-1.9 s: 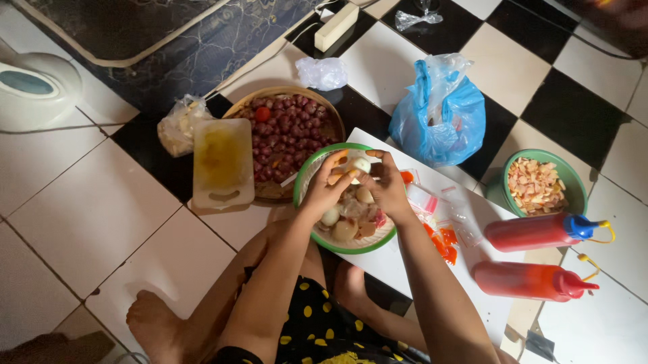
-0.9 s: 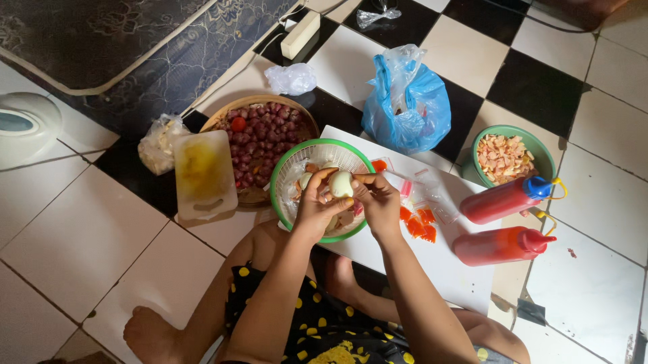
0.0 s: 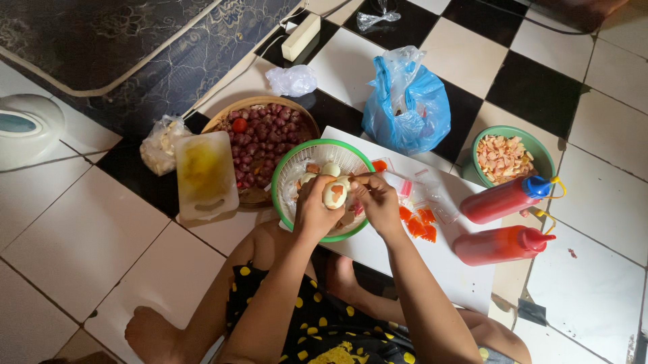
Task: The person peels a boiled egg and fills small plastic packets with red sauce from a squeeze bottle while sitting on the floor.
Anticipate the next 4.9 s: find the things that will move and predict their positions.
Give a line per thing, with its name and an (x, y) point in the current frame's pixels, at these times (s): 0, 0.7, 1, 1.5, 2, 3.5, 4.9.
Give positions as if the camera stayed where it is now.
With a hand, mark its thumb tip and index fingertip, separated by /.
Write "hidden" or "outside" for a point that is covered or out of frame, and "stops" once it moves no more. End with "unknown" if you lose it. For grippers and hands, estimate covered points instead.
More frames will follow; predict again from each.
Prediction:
boiled egg: (334, 194) (318, 182) (323, 186) (322, 185) (320, 175) (337, 164) (337, 164)
small clear plastic sauce packet: hidden hidden hidden hidden hidden (435, 215) (454, 230)
left hand: (343, 206)/(335, 180) (332, 195)/(317, 169) (333, 196)/(325, 171) (330, 196)/(322, 171) (330, 187)/(319, 161) (364, 217)/(379, 192) (451, 228)/(450, 226)
right hand: (351, 179)/(351, 181) (355, 184)/(354, 192) (336, 184)/(339, 177) (335, 202)/(337, 195) (349, 204)/(348, 198) (437, 223)/(436, 211) (450, 237)/(462, 223)

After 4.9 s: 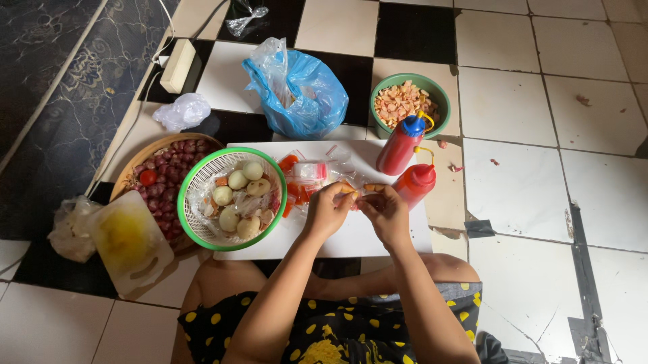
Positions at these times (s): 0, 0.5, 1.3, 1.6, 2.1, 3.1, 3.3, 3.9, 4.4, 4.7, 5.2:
small clear plastic sauce packet: (358, 195) (364, 199) (365, 201) (361, 199) (363, 202) (356, 186) (355, 189) (349, 203) (346, 199) (350, 192) (365, 198)
left hand: (355, 195)/(354, 193) (363, 203)/(356, 201) (365, 204)/(361, 200) (362, 202)/(358, 202) (359, 208)/(355, 213) (355, 213)/(353, 183) (355, 200)/(353, 187) (357, 208)/(353, 193) (360, 208)/(354, 190) (366, 203)/(356, 183) (380, 207)/(372, 184)
right hand: (357, 204)/(363, 186) (357, 205)/(372, 191) (361, 207)/(372, 193) (360, 211)/(369, 195) (366, 212)/(371, 200) (360, 198)/(362, 184) (355, 197)/(363, 183) (354, 202)/(354, 195) (356, 201)/(357, 196) (451, 180)/(456, 175) (438, 195)/(405, 208)

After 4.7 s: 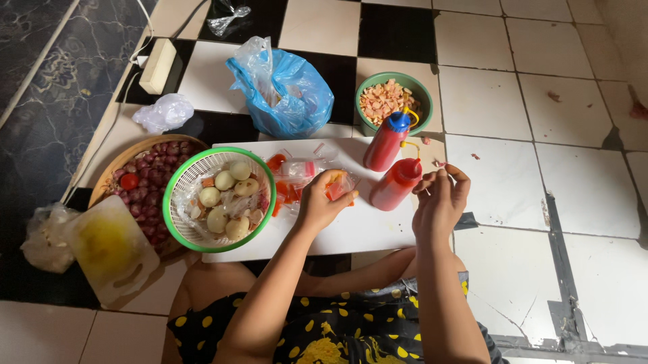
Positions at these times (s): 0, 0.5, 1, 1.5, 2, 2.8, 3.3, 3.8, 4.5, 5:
red-capped sauce squeeze bottle: (396, 184) (396, 184) (413, 171) (407, 154) (392, 160) (396, 160) (398, 160) (401, 160) (398, 160) (413, 158)
small clear plastic sauce packet: (339, 187) (354, 193) (336, 196) (326, 198) (325, 199) (326, 197) (327, 197) (326, 195) stops
left hand: (355, 198)/(345, 178) (369, 201)/(360, 179) (350, 205)/(342, 183) (342, 206)/(332, 186) (346, 203)/(332, 185) (345, 201)/(331, 183) (346, 203)/(333, 182) (344, 200)/(330, 182) (345, 197)/(331, 182) (342, 198)/(327, 179)
right hand: (436, 172)/(440, 166) (424, 188)/(392, 202) (429, 169)/(405, 173) (390, 159)/(449, 138) (374, 167)/(436, 140) (376, 166)/(441, 142) (377, 165)/(444, 144) (380, 163)/(446, 144) (374, 163)/(439, 144) (398, 156)/(457, 144)

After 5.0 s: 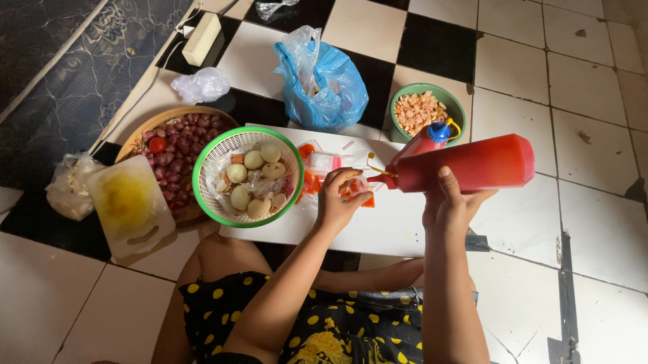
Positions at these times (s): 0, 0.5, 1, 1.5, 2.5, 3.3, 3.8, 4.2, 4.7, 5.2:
red-capped sauce squeeze bottle: (462, 166) (422, 187) (415, 200) (406, 192) (453, 167) (448, 165) (450, 166) (453, 167) (443, 185) (423, 196)
small clear plastic sauce packet: (352, 188) (341, 201) (362, 194) (346, 188) (354, 194) (357, 194) (358, 194) (358, 193) (354, 190) (350, 203)
left hand: (371, 195)/(359, 175) (328, 202)/(351, 184) (377, 201)/(375, 181) (362, 195)/(352, 173) (367, 201)/(358, 181) (371, 200)/(363, 179) (371, 201)/(363, 179) (372, 201)/(363, 179) (363, 195)/(357, 174) (339, 197)/(370, 193)
right hand: (441, 162)/(502, 161) (448, 179)/(426, 180) (425, 194)/(398, 196) (423, 186)/(402, 187) (419, 170)/(482, 158) (417, 168)/(478, 155) (420, 165)/(480, 155) (423, 165)/(483, 159) (457, 163)/(444, 165) (431, 189)/(401, 192)

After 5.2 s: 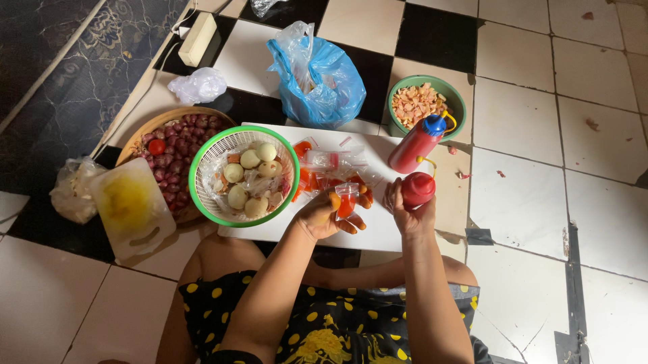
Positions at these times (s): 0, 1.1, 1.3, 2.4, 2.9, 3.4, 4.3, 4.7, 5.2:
small clear plastic sauce packet: (345, 201) (364, 186) (364, 185) (362, 186) (360, 183) (316, 162) (354, 178) (356, 184) (356, 189)
left hand: (333, 195)/(365, 190) (363, 183)/(360, 171) (361, 178)/(359, 178) (360, 179)/(356, 182) (359, 173)/(356, 179) (320, 159)/(320, 167) (362, 185)/(349, 185) (364, 182)/(357, 178) (352, 182)/(349, 182)
right hand: (429, 184)/(399, 188) (371, 180)/(374, 181) (375, 177)/(377, 177) (367, 183)/(370, 182) (359, 180)/(361, 179) (408, 167)/(405, 164) (358, 182)/(358, 185) (361, 173)/(362, 178) (372, 167)/(362, 175)

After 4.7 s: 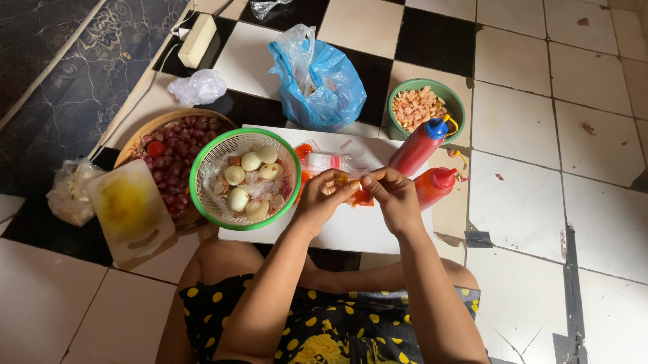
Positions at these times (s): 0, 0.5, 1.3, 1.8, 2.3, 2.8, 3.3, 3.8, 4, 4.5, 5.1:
small clear plastic sauce packet: (357, 188) (358, 194) (354, 188) (348, 185) (346, 188) (361, 176) (366, 167) stops
small empty clear zip packet: hidden hidden hidden hidden hidden (316, 205) (324, 203) (346, 194) (347, 196) stops
left hand: (365, 186)/(357, 182) (353, 186)/(350, 186) (346, 171)/(351, 188) (340, 174)/(343, 182) (342, 175)/(343, 180) (324, 219)/(319, 203) (320, 205)/(320, 203) (339, 189)/(335, 191) (345, 198)/(339, 197) (341, 206)/(332, 178) (354, 196)/(349, 192)
right hand: (362, 178)/(363, 182) (373, 172)/(363, 179) (360, 179)/(361, 188) (345, 196)/(349, 201) (347, 176)/(349, 175) (360, 179)/(369, 172) (356, 202)/(356, 193) (353, 193)/(352, 196) (354, 197)/(358, 200) (362, 195)/(366, 198) (353, 203)/(356, 204)

